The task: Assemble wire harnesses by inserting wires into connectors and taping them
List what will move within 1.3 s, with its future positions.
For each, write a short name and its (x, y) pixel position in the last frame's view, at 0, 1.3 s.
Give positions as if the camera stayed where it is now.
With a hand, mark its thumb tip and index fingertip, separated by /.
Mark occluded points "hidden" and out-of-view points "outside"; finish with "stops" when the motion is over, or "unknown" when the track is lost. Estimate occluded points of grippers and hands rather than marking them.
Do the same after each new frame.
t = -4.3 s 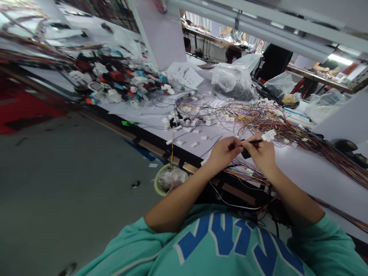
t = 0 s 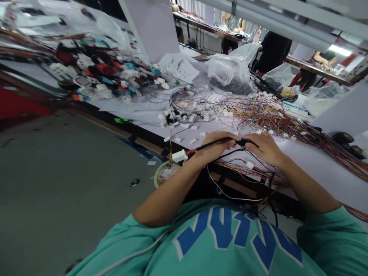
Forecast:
black tape roll: (247, 143) (233, 158)
right hand: (244, 145)/(240, 141) (239, 148)/(238, 149)

